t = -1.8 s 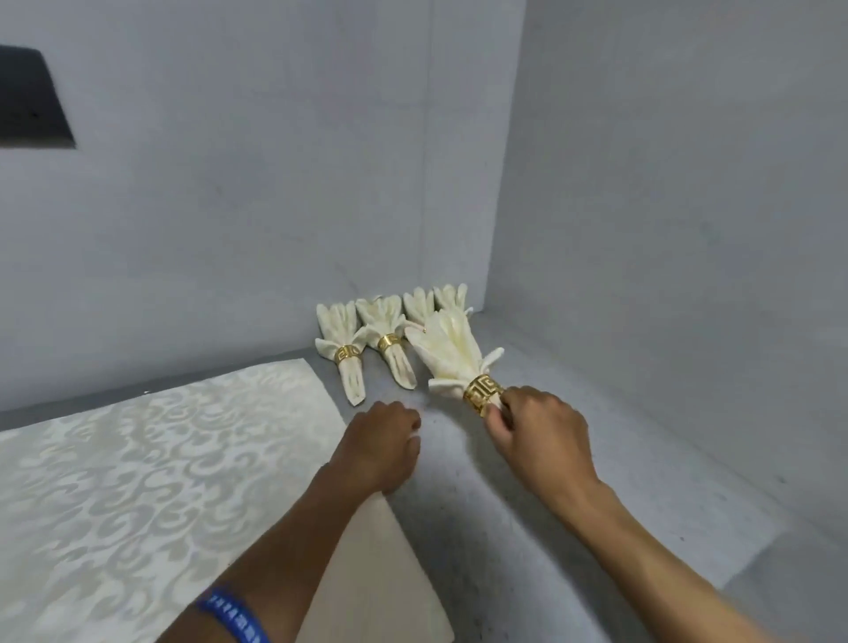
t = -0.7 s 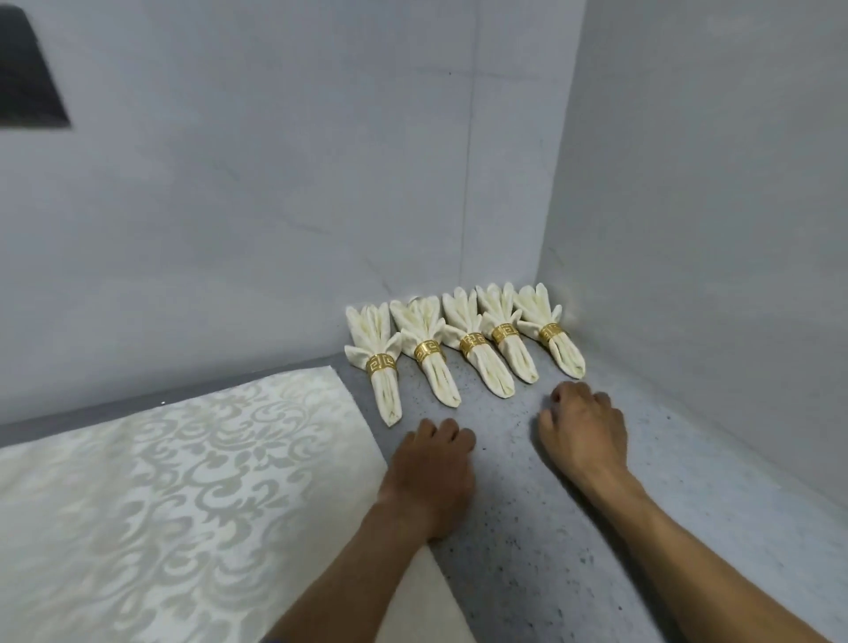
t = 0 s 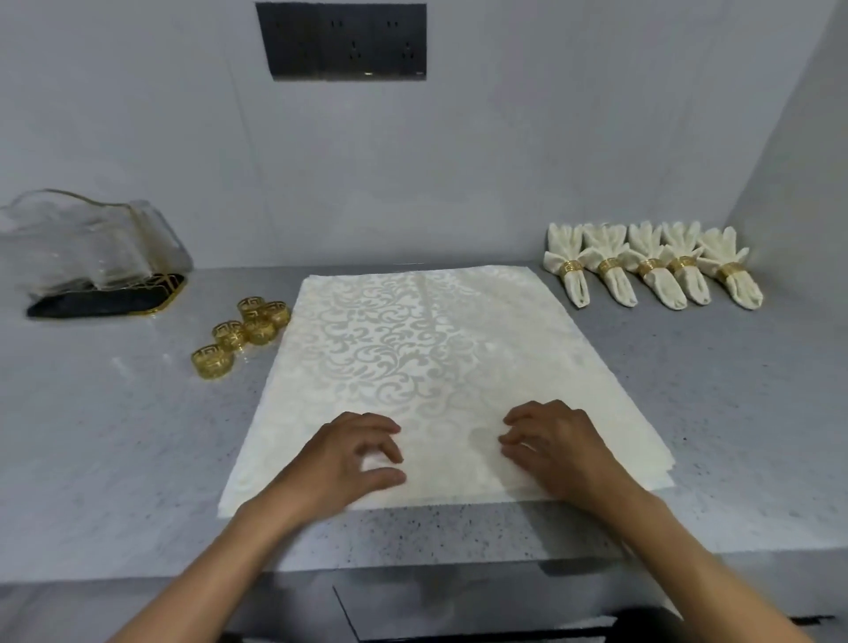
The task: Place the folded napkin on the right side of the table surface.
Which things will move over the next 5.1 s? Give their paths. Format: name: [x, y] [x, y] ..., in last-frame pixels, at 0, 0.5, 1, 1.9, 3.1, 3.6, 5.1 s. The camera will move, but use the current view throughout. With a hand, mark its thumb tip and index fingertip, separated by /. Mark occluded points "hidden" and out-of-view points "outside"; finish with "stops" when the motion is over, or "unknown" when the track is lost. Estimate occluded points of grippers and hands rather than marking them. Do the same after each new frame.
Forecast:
cream patterned napkin: [437, 365] [437, 364] [436, 355] [436, 404] [453, 401] [439, 409] [451, 425]
left hand: [407, 477]/[400, 466] [399, 439]/[398, 451] [339, 434]/[362, 415] [347, 459]/[355, 415] [342, 419]/[343, 367] [301, 395]/[302, 371] [292, 392]/[286, 369]
right hand: [500, 446]/[502, 448] [481, 473]/[481, 450] [529, 444]/[522, 432] [538, 437]/[528, 391] [581, 354]/[585, 324] [584, 393]/[615, 400] [600, 374]/[597, 375]

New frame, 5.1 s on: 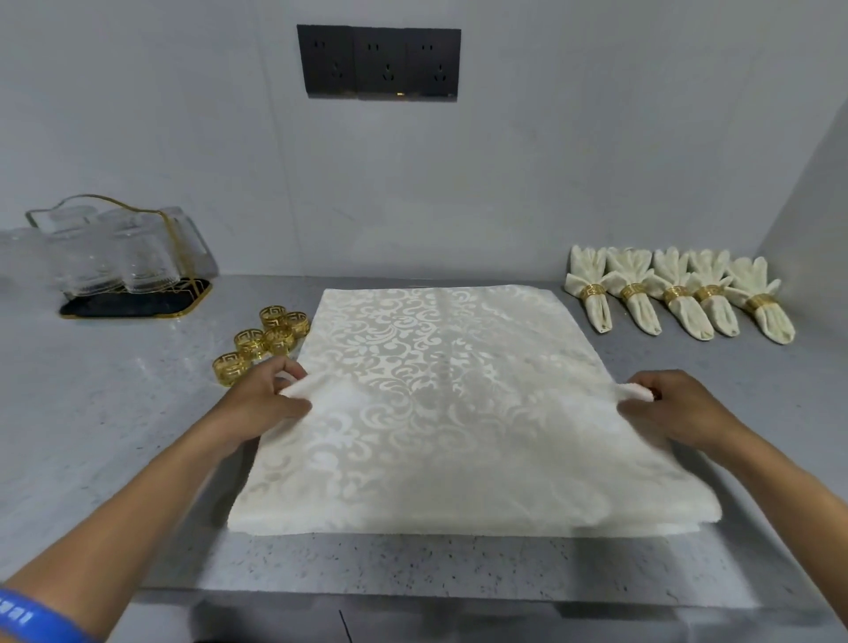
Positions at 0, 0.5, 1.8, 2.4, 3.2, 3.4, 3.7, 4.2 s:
cream patterned napkin: [464, 444] [452, 420] [455, 433] [458, 420] [448, 414] [463, 420] [476, 424] [475, 428]
left hand: [310, 405]/[305, 381] [305, 373]/[303, 338] [345, 461]/[332, 419] [331, 410]/[336, 405] [347, 349]/[349, 345] [400, 404]/[397, 404] [399, 465]/[406, 426] [278, 496]/[290, 478]
right hand: [622, 404]/[619, 405] [590, 363]/[603, 376] [608, 470]/[623, 438] [406, 467]/[421, 432] [419, 441]/[420, 421] [448, 385]/[449, 398] [452, 437]/[453, 424] [456, 447]/[441, 442]

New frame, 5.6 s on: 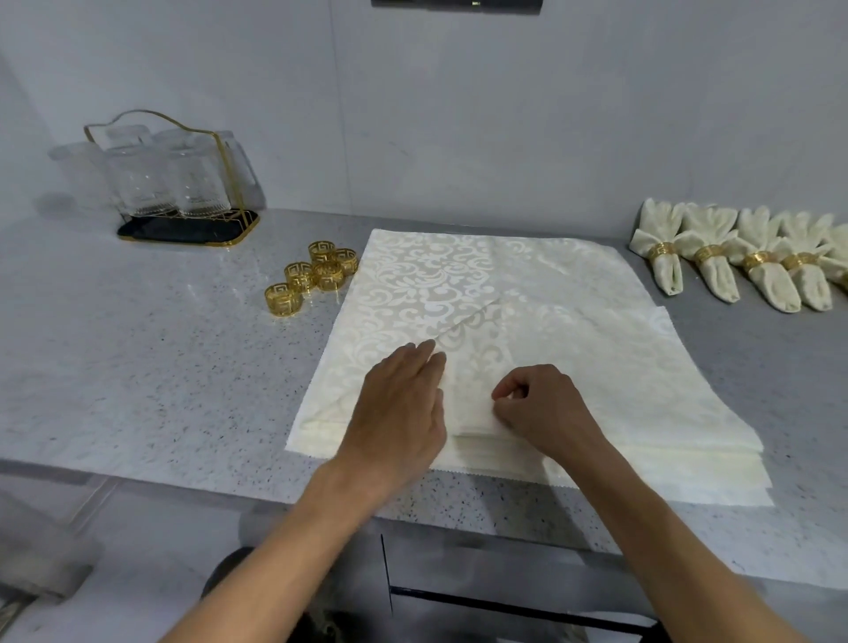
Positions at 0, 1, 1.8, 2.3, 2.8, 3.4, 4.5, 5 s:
cream patterned napkin: [537, 374] [527, 374] [541, 374] [516, 378] [510, 377] [515, 380] [518, 400] [548, 383]
left hand: [436, 382]/[441, 344] [491, 393]/[454, 332] [486, 380]/[464, 331] [538, 436]/[534, 391] [525, 440]/[518, 442] [529, 445]/[534, 439] [418, 393]/[447, 400] [442, 381]/[428, 387]
right hand: [499, 404]/[489, 400] [598, 320]/[600, 290] [657, 344]/[672, 357] [583, 444]/[576, 423] [525, 330]/[529, 316] [688, 391]/[703, 401] [549, 450]/[536, 447] [521, 441]/[541, 468]

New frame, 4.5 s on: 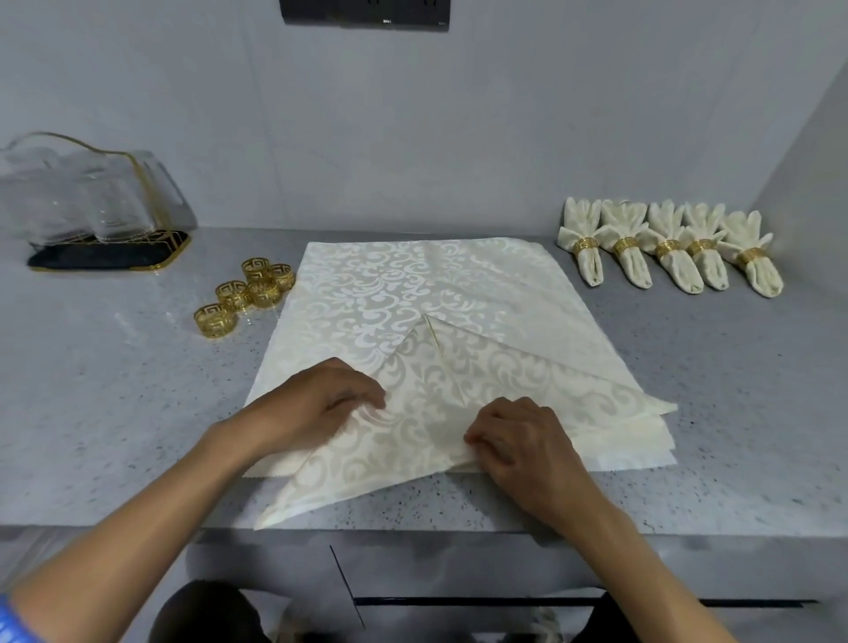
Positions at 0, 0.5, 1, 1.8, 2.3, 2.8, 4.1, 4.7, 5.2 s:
cream patterned napkin: [450, 398] [474, 379] [483, 381] [484, 381] [491, 383] [445, 376] [467, 394] [463, 399] [470, 390]
left hand: [355, 401]/[384, 405] [377, 387]/[362, 395] [377, 372]/[373, 389] [497, 452]/[496, 428] [484, 454]/[485, 455] [479, 460]/[476, 460] [408, 393]/[416, 372] [444, 476]/[454, 430] [436, 412]/[434, 413]
right hand: [481, 443]/[470, 442] [448, 437]/[473, 461] [457, 418]/[470, 435] [595, 378]/[601, 369] [606, 341]/[588, 344] [455, 329]/[460, 338] [501, 381]/[505, 377] [490, 427]/[501, 415] [498, 429]/[511, 432]

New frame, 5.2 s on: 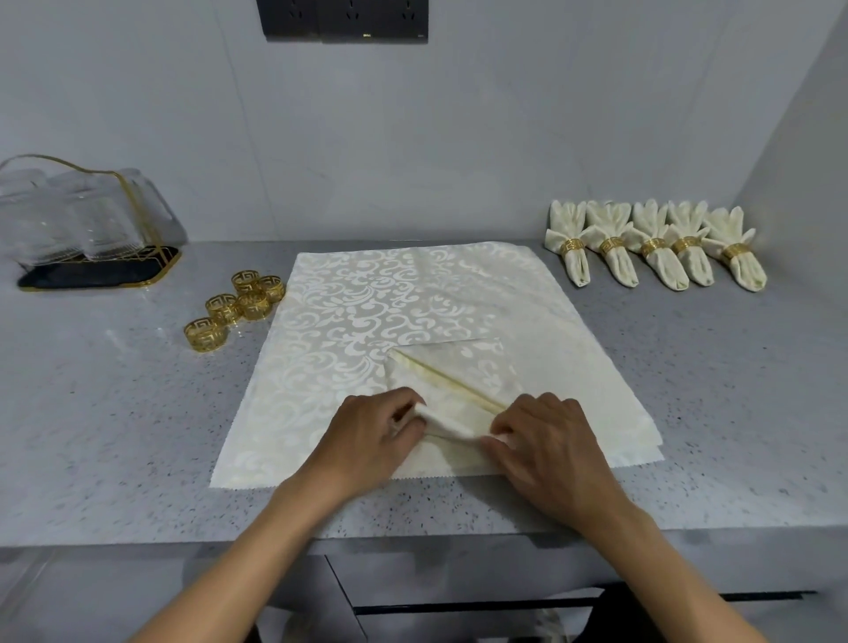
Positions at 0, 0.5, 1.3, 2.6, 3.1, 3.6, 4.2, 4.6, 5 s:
cream patterned napkin: [457, 394] [459, 393] [450, 434] [434, 422] [472, 436] [454, 437] [442, 428] [450, 426] [451, 426]
left hand: [424, 416]/[423, 418] [421, 404]/[420, 410] [450, 427]/[424, 393] [429, 428]/[443, 424] [451, 428]/[450, 415] [432, 432]/[436, 424] [445, 476]/[431, 440] [417, 460]/[418, 447] [435, 413]/[428, 409]
right hand: [486, 432]/[499, 434] [499, 431]/[509, 437] [530, 479]/[489, 457] [387, 521]/[385, 490] [535, 443]/[521, 431] [510, 425]/[509, 429] [478, 428]/[467, 429] [499, 439]/[482, 427] [495, 399]/[513, 410]

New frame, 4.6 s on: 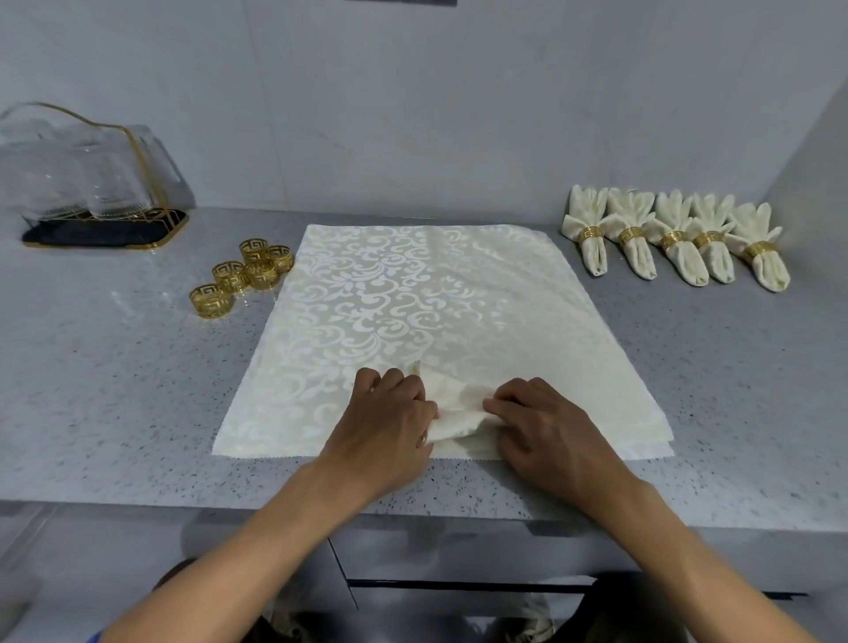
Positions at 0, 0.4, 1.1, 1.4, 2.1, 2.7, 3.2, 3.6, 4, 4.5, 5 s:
cream patterned napkin: [457, 408] [460, 408] [485, 415] [482, 412] [467, 389] [479, 379] [454, 381] [451, 379] [484, 388] [476, 390] [480, 384]
gold napkin ring: [211, 300] [211, 300] [211, 300] [211, 300] [211, 300] [211, 300] [211, 300] [203, 294] [471, 349] [480, 357] [496, 343]
left hand: [422, 441]/[424, 428] [445, 394]/[437, 390] [471, 414]/[469, 364] [486, 431]/[472, 362] [444, 374]/[440, 367] [439, 363]/[434, 361] [316, 323]/[313, 313] [213, 298]/[205, 307] [441, 379]/[447, 371] [473, 387]/[472, 358] [439, 377]/[459, 358]
right hand: [507, 424]/[490, 411] [506, 383]/[524, 396] [500, 405]/[498, 360] [514, 428]/[494, 406] [505, 379]/[497, 366] [537, 364]/[540, 378] [452, 424]/[448, 389] [453, 412]/[451, 393] [460, 426]/[447, 387] [480, 379]/[480, 371] [496, 346]/[502, 362]

